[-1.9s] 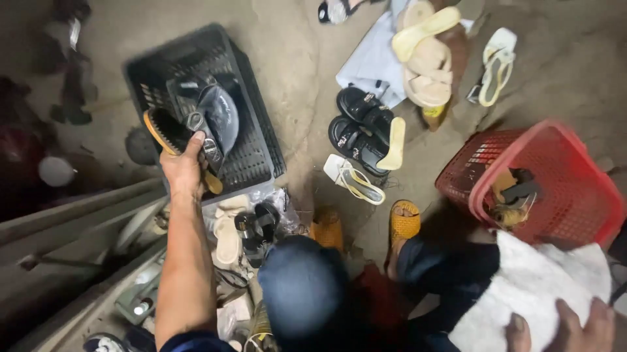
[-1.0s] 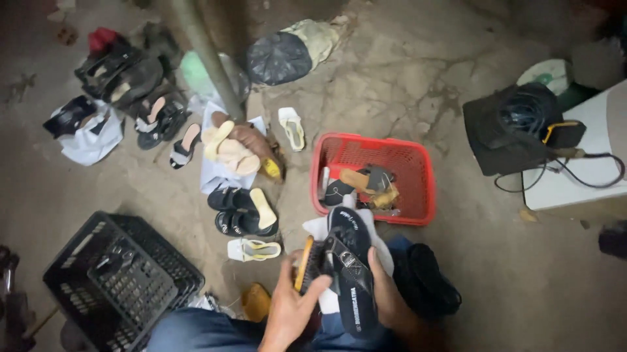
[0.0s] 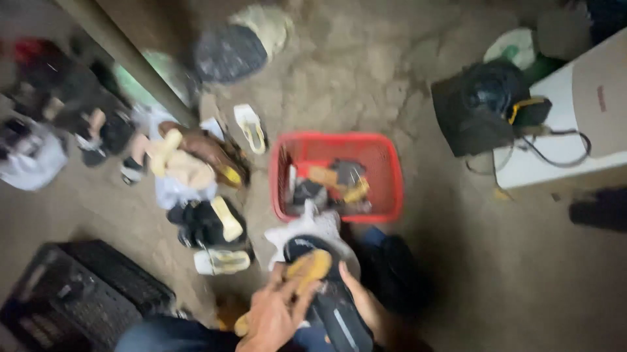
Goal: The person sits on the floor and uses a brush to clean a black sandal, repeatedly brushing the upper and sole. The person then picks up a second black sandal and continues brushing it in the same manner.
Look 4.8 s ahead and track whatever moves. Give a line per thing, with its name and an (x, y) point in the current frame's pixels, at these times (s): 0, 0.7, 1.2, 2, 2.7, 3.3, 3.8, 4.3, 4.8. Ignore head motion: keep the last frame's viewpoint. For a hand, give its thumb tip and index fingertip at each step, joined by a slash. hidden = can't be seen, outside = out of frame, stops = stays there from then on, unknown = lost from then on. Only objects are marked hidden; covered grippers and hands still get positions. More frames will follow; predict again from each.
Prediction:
wooden shoe brush: (307, 270) (265, 241) (275, 259) (256, 290) (226, 262) (232, 289) (222, 288) (253, 278) (246, 245)
black buckled thong sandal: (331, 291) (313, 282) (313, 288) (245, 221) (237, 226) (247, 226) (242, 243) (259, 220) (252, 229)
left hand: (309, 277)/(304, 248) (287, 261)/(275, 253) (285, 271)/(280, 256) (268, 289)/(248, 271) (251, 280)/(228, 263) (249, 296)/(228, 277) (241, 295)/(205, 281) (256, 306)/(242, 283) (260, 283)/(250, 260)
right hand: (339, 257)/(321, 300) (320, 259)/(308, 287) (326, 257)/(311, 267) (262, 220)/(247, 217) (262, 217)/(240, 212) (281, 241)/(262, 220) (271, 248)/(249, 235) (280, 228)/(270, 219) (277, 221)/(257, 224)

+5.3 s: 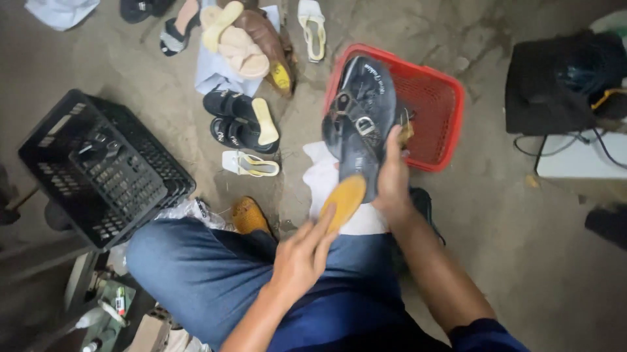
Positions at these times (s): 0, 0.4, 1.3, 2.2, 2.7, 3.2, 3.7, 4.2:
wooden shoe brush: (343, 202) (297, 190) (308, 155) (330, 181) (320, 166) (317, 180) (320, 186) (324, 188)
black buckled thong sandal: (362, 125) (359, 176) (350, 190) (345, 188) (347, 191) (349, 182) (351, 184) (356, 186)
left hand: (329, 231)/(327, 203) (295, 219)/(281, 190) (314, 190)/(303, 192) (317, 199)/(318, 175) (312, 192)/(314, 177) (314, 211)/(313, 189) (318, 216)/(318, 193) (320, 214)/(317, 186)
right hand: (395, 122)/(365, 126) (369, 185)/(382, 161) (364, 192)/(365, 172) (326, 213)/(359, 165) (346, 192)/(353, 176) (364, 170)/(367, 162) (365, 169)/(366, 159) (341, 175)/(364, 162)

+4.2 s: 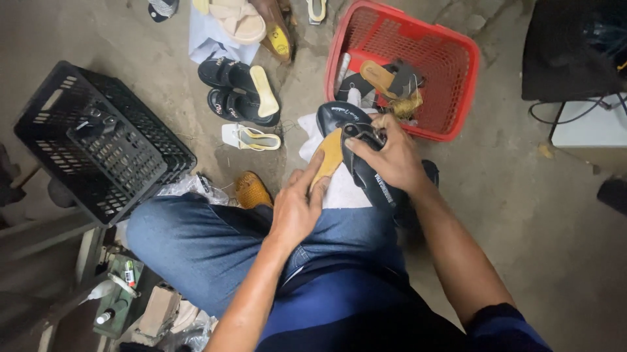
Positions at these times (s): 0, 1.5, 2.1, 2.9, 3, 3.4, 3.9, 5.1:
wooden shoe brush: (328, 156) (318, 127) (294, 113) (327, 160) (324, 163) (302, 134) (333, 141) (332, 169)
black buckled thong sandal: (362, 154) (357, 163) (352, 163) (355, 164) (357, 165) (353, 164) (361, 167) (357, 167)
left hand: (325, 184)/(321, 154) (314, 156)/(309, 133) (305, 144)/(302, 133) (322, 192)/(319, 164) (320, 189)/(315, 163) (301, 162)/(298, 137) (314, 149)/(315, 137) (325, 188)/(332, 173)
right hand: (346, 142)/(372, 128) (355, 148)/(366, 142) (353, 146)/(364, 141) (356, 145)/(366, 139) (354, 146)/(364, 138) (349, 153)/(361, 147) (348, 157)/(368, 149) (349, 152)/(360, 137)

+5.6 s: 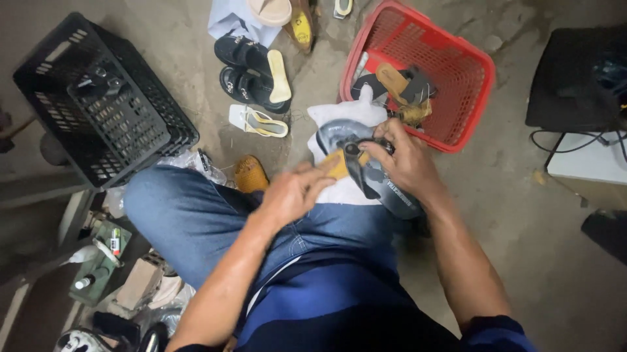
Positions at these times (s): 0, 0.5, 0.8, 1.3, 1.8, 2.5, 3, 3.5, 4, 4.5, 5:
wooden shoe brush: (339, 163) (336, 164) (326, 164) (278, 155) (342, 152) (339, 172) (309, 134) (343, 181) (363, 152) (302, 99) (320, 121)
black buckled thong sandal: (369, 168) (385, 171) (372, 170) (408, 127) (368, 114) (362, 91) (327, 97) (372, 98) (377, 100) (343, 154) (351, 149)
left hand: (332, 183)/(333, 175) (326, 180)/(333, 159) (319, 183)/(328, 157) (277, 180)/(277, 153) (339, 177)/(333, 142) (324, 197)/(323, 170) (315, 174)/(312, 145) (329, 201)/(330, 174) (348, 174)/(347, 146) (317, 142)/(315, 132) (318, 160)/(315, 134)
right hand: (363, 148)/(376, 135) (414, 153)/(368, 161) (388, 133)/(348, 145) (442, 98)/(404, 81) (401, 118)/(374, 96) (394, 86)/(355, 71) (350, 78)/(318, 77) (402, 99)/(376, 83) (386, 135)/(390, 115) (371, 131)/(353, 128) (384, 124)/(358, 128)

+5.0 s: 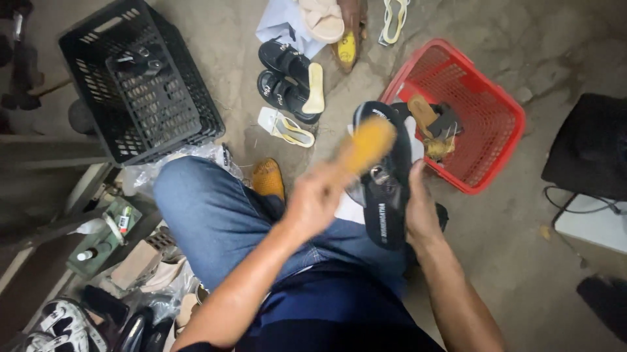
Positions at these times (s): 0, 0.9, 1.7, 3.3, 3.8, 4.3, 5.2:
wooden shoe brush: (364, 147) (365, 139) (360, 201) (137, 79) (150, 75) (72, 57) (377, 194)
black buckled thong sandal: (382, 176) (398, 160) (472, 129) hidden hidden hidden (442, 224)
black buckled thong sandal: (138, 62) (138, 62) (138, 62) (138, 62) (133, 63) (107, 28) (466, 171)
left hand: (355, 183)/(357, 159) (349, 173)/(349, 143) (339, 219)/(340, 196) (158, 96)/(161, 102) (159, 88)/(156, 89) (108, 62)/(130, 74) (379, 228)/(368, 187)
right hand: (421, 159)/(391, 156) (432, 149)/(384, 148) (503, 135)/(452, 108) unknown

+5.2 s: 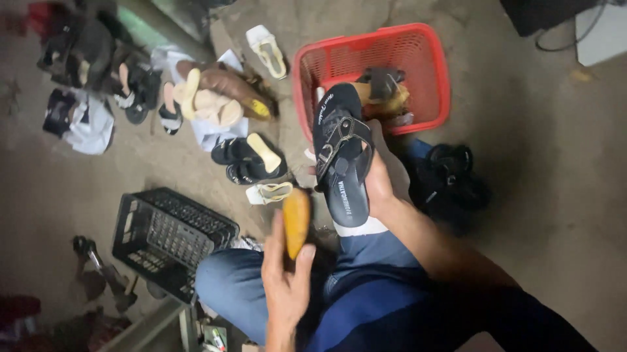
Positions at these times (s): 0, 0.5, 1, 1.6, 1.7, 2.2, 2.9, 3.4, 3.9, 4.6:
wooden shoe brush: (296, 221) (347, 171) (353, 199) (310, 168) (330, 200) (301, 159) (303, 193) (266, 198) (234, 196) (251, 219)
black buckled thong sandal: (344, 152) (355, 113) (348, 160) (352, 179) (355, 175) (362, 178) (356, 173) (357, 183) (343, 197) (320, 156)
left hand: (315, 245)/(288, 221) (345, 194)/(331, 168) (345, 217)/(335, 196) (317, 199)/(310, 180) (323, 209)/(315, 188) (316, 184)/(303, 166) (297, 211)/(277, 189) (273, 225)/(251, 207) (261, 230)/(232, 214) (254, 238)/(227, 220)
right hand: (370, 127)/(320, 135) (371, 97)/(328, 114) (385, 138)/(357, 151) (391, 169)/(367, 180) (389, 168)/(366, 179) (392, 169)/(372, 177) (379, 179)/(365, 184) (362, 183)/(352, 185) (352, 184)/(345, 183) (350, 180)/(344, 176)

